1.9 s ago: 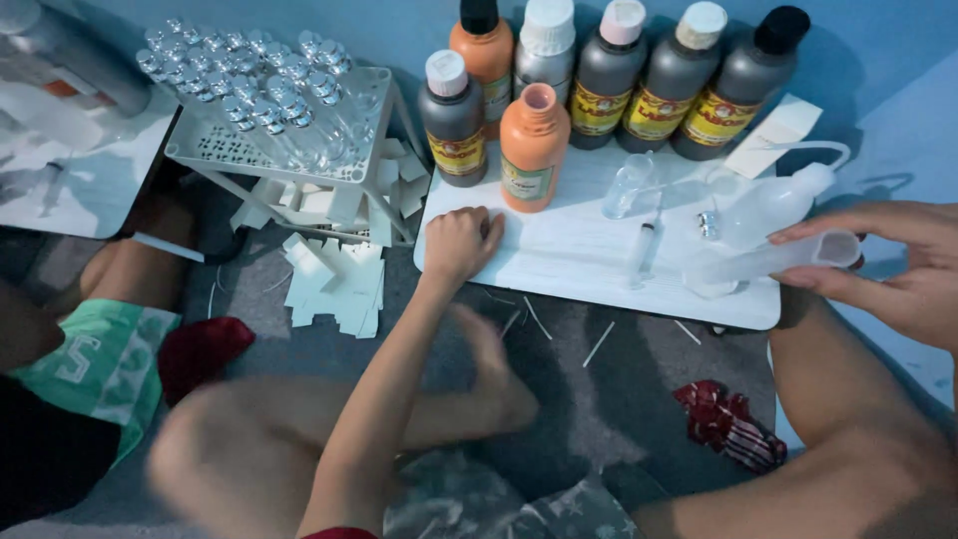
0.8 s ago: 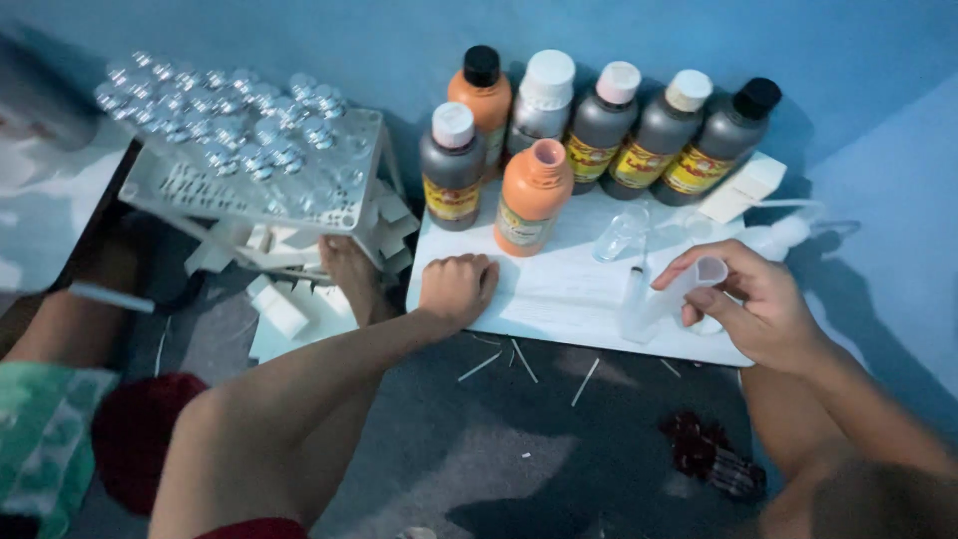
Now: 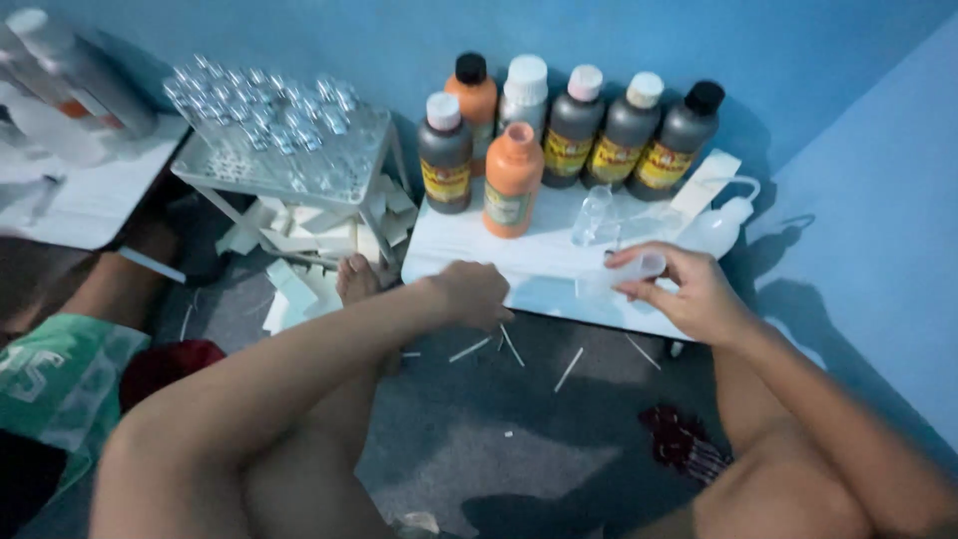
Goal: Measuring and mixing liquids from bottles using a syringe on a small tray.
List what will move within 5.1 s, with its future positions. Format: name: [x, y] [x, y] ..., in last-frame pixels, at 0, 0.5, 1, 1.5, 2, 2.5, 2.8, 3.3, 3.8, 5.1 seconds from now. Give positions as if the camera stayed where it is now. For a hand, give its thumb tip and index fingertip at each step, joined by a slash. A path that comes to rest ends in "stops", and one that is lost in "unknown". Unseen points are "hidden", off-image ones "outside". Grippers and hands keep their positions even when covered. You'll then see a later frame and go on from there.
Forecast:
translucent plastic measuring cylinder: [620, 275] [614, 259] [629, 281] [628, 285] [629, 309] [630, 318] [628, 307] [625, 310] [625, 315] [569, 312]
left hand: [514, 319]/[486, 306] [537, 338]/[524, 329] [524, 323]/[516, 320] [528, 325]/[521, 323] [531, 327]/[524, 326] [531, 328]/[524, 324] [531, 326]/[525, 324] [526, 324]/[521, 320] [529, 323]/[522, 323] [508, 325]/[504, 322]
right hand: [614, 284]/[609, 254] [602, 266]/[606, 240] [619, 297]/[624, 271] [618, 296]/[626, 275] [623, 299]/[645, 292] [623, 295]/[642, 286] [623, 288]/[637, 278] [622, 286]/[636, 272] [622, 293]/[632, 273] [561, 298]/[572, 276]

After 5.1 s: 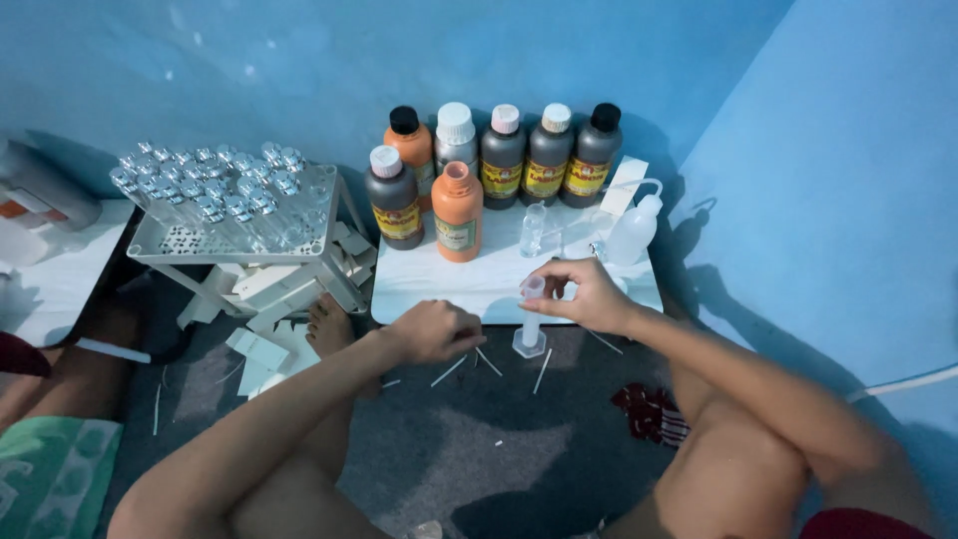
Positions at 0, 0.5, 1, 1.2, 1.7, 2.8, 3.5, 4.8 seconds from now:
translucent plastic measuring cylinder: [531, 317] [521, 303] [518, 313] [531, 303] [545, 290] [565, 311] [547, 284] [555, 289]
left hand: [482, 339]/[478, 338] [484, 342]/[480, 343] [485, 323]/[481, 318] [488, 322]/[488, 318] [496, 325]/[501, 320] [505, 318]/[513, 311] [514, 320]/[516, 294] [530, 324]/[525, 288]
right hand: [523, 306]/[528, 286] [517, 298]/[514, 284] [510, 320]/[503, 292] [532, 317]/[527, 289] [545, 306]/[545, 279] [562, 303]/[570, 280] [547, 291]/[555, 264] [572, 279]/[581, 260]

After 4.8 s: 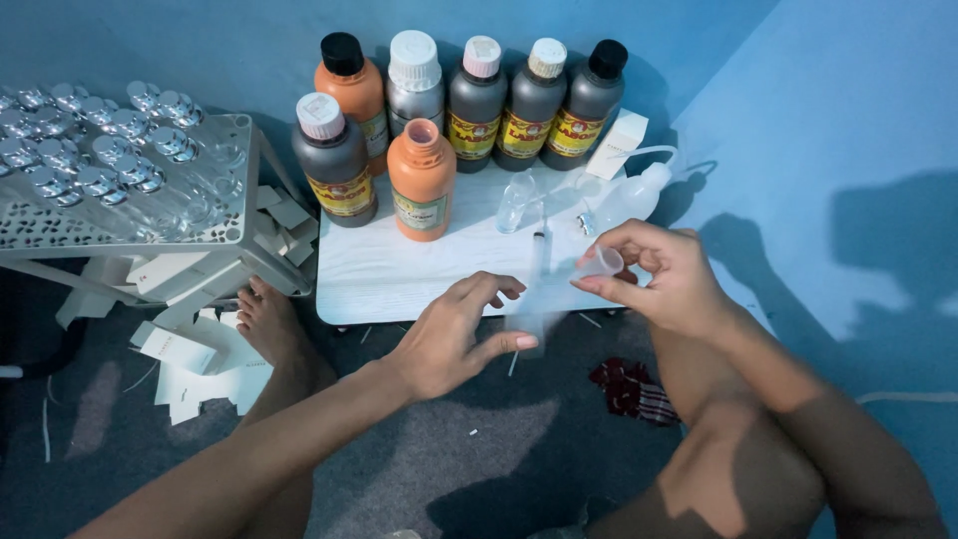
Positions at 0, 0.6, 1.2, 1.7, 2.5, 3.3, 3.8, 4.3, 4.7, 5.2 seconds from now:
translucent plastic measuring cylinder: [561, 295] [583, 321] [596, 305] [583, 323] [571, 317] [604, 267] [615, 276] [617, 299] [595, 286] [591, 309]
left hand: [531, 341]/[522, 292] [525, 334]/[517, 291] [528, 335]/[521, 288] [530, 350]/[528, 292] [542, 371]/[540, 303] [494, 355]/[492, 287] [462, 315]/[484, 275] [468, 317]/[487, 279] stops
right hand: [583, 283]/[594, 258] [599, 291]/[607, 267] [607, 287]/[615, 266] [602, 300]/[604, 280] [559, 319]/[560, 298] [596, 263]/[600, 244] [609, 263]/[615, 243] [608, 294]/[614, 277] [607, 290]/[606, 269] [604, 303]/[599, 284]

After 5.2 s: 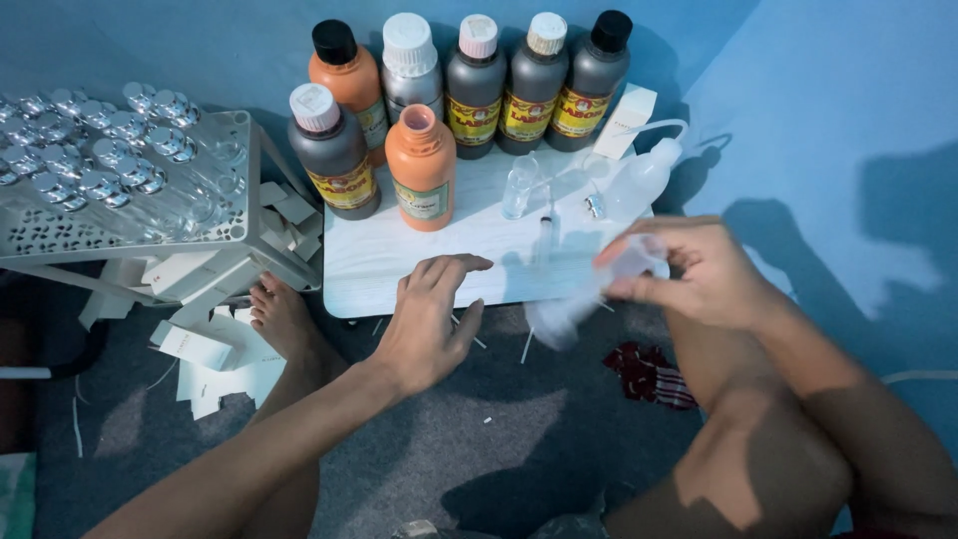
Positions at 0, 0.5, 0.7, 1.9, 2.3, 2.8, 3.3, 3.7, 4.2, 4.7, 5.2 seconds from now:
translucent plastic measuring cylinder: [596, 290] [606, 298] [620, 280] [592, 293] [588, 245] [616, 258] [629, 261] [608, 245] [597, 233] [592, 209] [593, 257]
left hand: [473, 309]/[490, 268] [476, 307]/[493, 269] [474, 308]/[491, 271] [474, 310]/[491, 271] [462, 312]/[479, 273] [469, 311]/[487, 272] [489, 307]/[506, 271] [492, 308]/[509, 272] [465, 312]/[482, 275] [457, 314]/[473, 275] [478, 310]/[494, 274]
right hand: [608, 284]/[603, 265] [604, 292]/[606, 279] [611, 275]/[622, 254] [604, 273]/[611, 258] [597, 243]/[606, 233] [604, 239]/[612, 229] [628, 245]/[625, 229] [651, 237]/[639, 235] [619, 221]/[617, 213] [619, 203]/[614, 182] [635, 238]/[625, 225]

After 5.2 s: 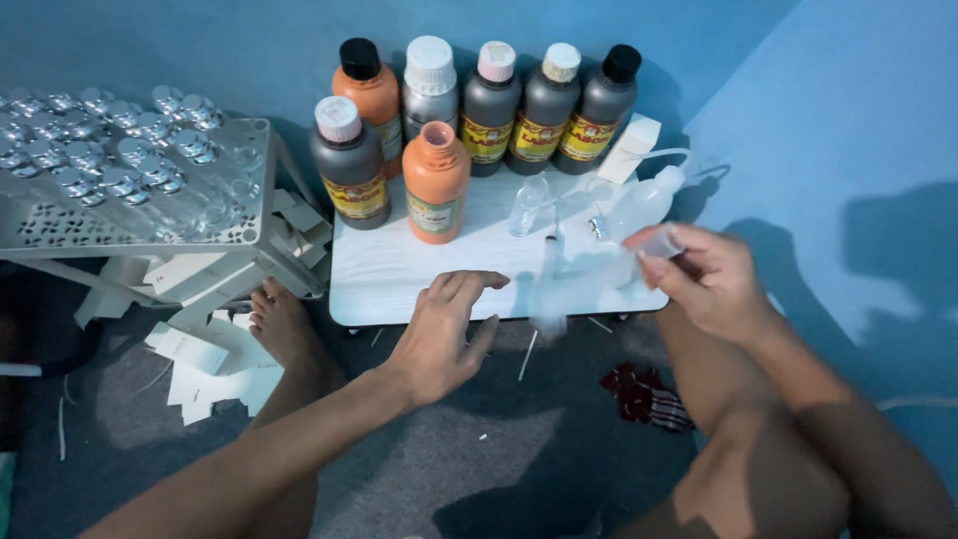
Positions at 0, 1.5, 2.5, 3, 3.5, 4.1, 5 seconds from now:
translucent plastic measuring cylinder: [602, 274] [590, 260] [646, 315] [635, 279] [610, 269] [615, 317] [613, 316]
left hand: [488, 321]/[505, 286] [461, 326]/[478, 286] [498, 321]/[516, 287] [494, 321]/[512, 287] [472, 326]/[490, 289] [470, 325]/[486, 288] [496, 319]/[513, 286]
right hand: [644, 256]/[634, 244] [606, 249]/[607, 252] [658, 277]/[646, 272] [641, 279]/[634, 257] [627, 274]/[623, 252] [616, 305]/[609, 286] [641, 306]/[632, 285]

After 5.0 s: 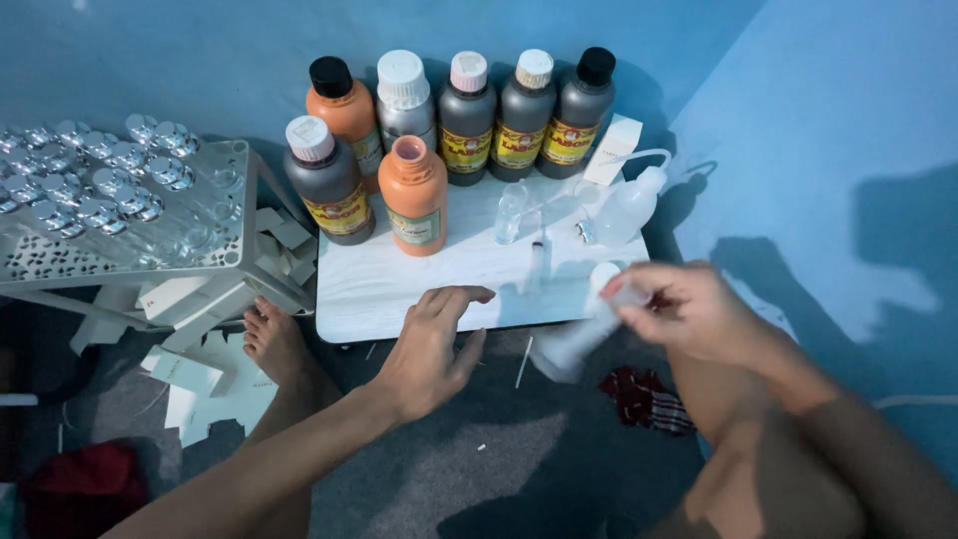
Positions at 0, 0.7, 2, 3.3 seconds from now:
translucent plastic measuring cylinder: [594, 326] [588, 289] [600, 276] [586, 345]
left hand: [476, 335]/[493, 300] [443, 342]/[459, 305] [481, 337]/[498, 301] [438, 341]/[447, 304]
right hand: [621, 316]/[612, 295] [599, 294]/[592, 278] [640, 282]/[639, 261] [607, 320]/[607, 304]

